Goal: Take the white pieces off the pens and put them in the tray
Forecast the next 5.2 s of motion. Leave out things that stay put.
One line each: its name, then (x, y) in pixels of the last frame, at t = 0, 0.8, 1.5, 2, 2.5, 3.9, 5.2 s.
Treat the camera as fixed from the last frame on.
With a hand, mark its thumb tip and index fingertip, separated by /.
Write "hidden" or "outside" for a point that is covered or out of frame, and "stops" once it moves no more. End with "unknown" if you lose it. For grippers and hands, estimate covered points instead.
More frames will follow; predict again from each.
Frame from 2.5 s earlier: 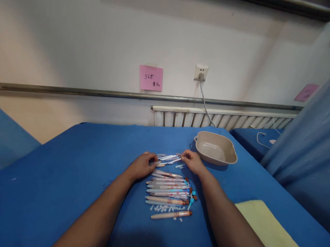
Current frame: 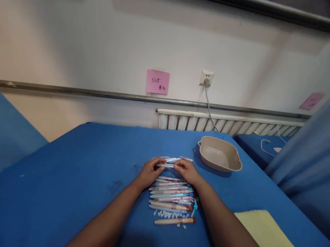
white patterned pen: (168, 165) (170, 166) (171, 166) (173, 163) (181, 162) (181, 158) hidden
left hand: (166, 167)/(167, 163) (166, 168)/(164, 154) (166, 167)/(166, 158) (165, 165)/(165, 165) (165, 168)/(164, 164) (163, 129)/(162, 126) (158, 180)/(161, 176)
right hand: (174, 167)/(174, 169) (176, 166)/(176, 169) (177, 165)/(177, 168) (181, 162)/(181, 164) (185, 159)/(185, 164) (188, 157)/(185, 158) (187, 181)/(183, 179)

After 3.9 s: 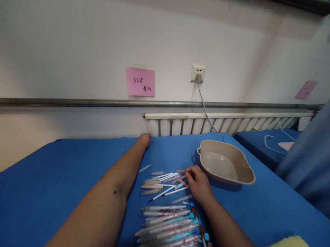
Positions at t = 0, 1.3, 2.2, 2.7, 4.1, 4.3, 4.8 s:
pale patterned pen: (165, 208) (165, 208) (167, 208) (168, 213) (172, 216) (172, 215) (173, 213)
left hand: (155, 138)/(154, 134) (148, 222)/(154, 210) (151, 221)/(153, 218) (159, 223)/(161, 216) (159, 229)/(161, 203) (155, 221)/(158, 202) (160, 228)/(161, 207)
right hand: (188, 173)/(184, 175) (190, 211)/(185, 209) (184, 209)/(185, 210) (176, 225)/(175, 219) (178, 227)/(178, 219) (178, 226)/(178, 220) (180, 224)/(179, 218)

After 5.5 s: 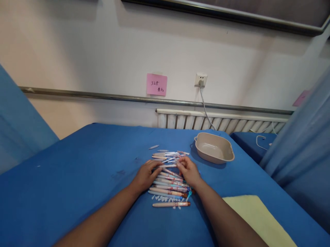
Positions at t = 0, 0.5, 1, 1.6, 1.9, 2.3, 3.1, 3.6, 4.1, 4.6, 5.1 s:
pale patterned pen: (170, 165) (180, 159) hidden hidden hidden hidden hidden hidden hidden hidden hidden
light grey pen: hidden hidden (169, 168) (168, 167) (167, 165) (165, 167) (164, 163) hidden hidden hidden hidden
pink pen with brown top: hidden hidden hidden hidden (166, 175) (166, 175) (167, 174) (169, 165) stops
left hand: (162, 168)/(164, 165) (156, 163)/(158, 159) (161, 170)/(164, 170) (161, 169)/(164, 170) (158, 165)/(160, 164) (154, 169)/(156, 166) (156, 164)/(156, 165) (162, 167)/(164, 164) (162, 167)/(162, 156) (159, 164)/(162, 160) (163, 169)/(165, 164)
right hand: (177, 164)/(178, 163) (182, 163)/(183, 161) (181, 166)/(178, 165) (174, 175)/(173, 176) (174, 177)/(170, 176) (174, 177)/(168, 177) (174, 174)/(170, 174) (176, 164)/(176, 165) stops

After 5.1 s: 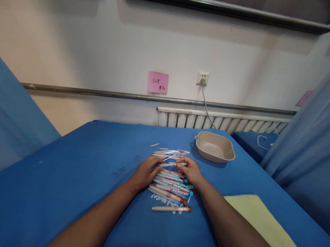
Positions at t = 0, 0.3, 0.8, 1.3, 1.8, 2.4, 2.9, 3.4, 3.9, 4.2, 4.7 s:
pink pen with brown top: (170, 165) (170, 165) (170, 164) (184, 161) hidden hidden hidden hidden hidden hidden hidden
left hand: (163, 167)/(165, 162) (163, 167)/(164, 156) (163, 167)/(165, 164) (156, 161)/(158, 159) (161, 165)/(164, 161) (158, 164)/(161, 161) (162, 170)/(163, 171) (162, 164)/(164, 166) (162, 167)/(164, 155) (162, 168)/(164, 155) (160, 163)/(164, 161)
right hand: (177, 164)/(177, 164) (176, 165)/(177, 164) (176, 164)/(177, 164) (181, 160)/(182, 160) (178, 164)/(175, 163) (183, 163)/(181, 160) (174, 173)/(172, 173) (176, 166)/(174, 167) stops

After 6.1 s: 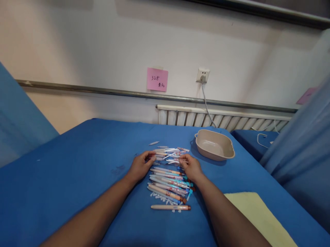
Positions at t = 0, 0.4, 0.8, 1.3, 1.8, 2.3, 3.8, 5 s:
light blue pen: (166, 170) (166, 170) (166, 170) (167, 169) (166, 163) (167, 165) (176, 162) (172, 166)
left hand: (156, 158)/(156, 154) (155, 162)/(157, 157) (159, 168)/(163, 166) (160, 170)/(160, 169) (162, 164)/(164, 156) (161, 164)/(164, 156) (149, 156)/(152, 155) (153, 156)/(153, 154)
right hand: (180, 161)/(179, 160) (181, 163)/(180, 159) (175, 171)/(173, 169) (175, 170)/(175, 171) (175, 165)/(173, 166) (175, 166)/(173, 166) (183, 162)/(181, 162) (176, 168)/(176, 168)

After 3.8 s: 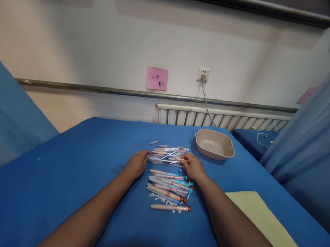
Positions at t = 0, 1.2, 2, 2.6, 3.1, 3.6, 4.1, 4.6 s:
beige pen: (164, 172) (164, 172) (165, 168) (166, 165) (165, 164) (167, 162) (159, 160) (160, 169)
left hand: (149, 155)/(152, 154) (152, 155)/(152, 153) (159, 163)/(161, 159) (161, 162)/(164, 156) (162, 165)/(164, 154) (160, 163)/(162, 162) (156, 161)/(157, 162) (162, 167)/(165, 159)
right hand: (182, 161)/(181, 161) (175, 167)/(175, 167) (174, 171)/(173, 170) (173, 167)/(170, 166) (174, 166)/(171, 165) (177, 164)/(174, 162) (179, 163)/(176, 162) (175, 166)/(173, 164)

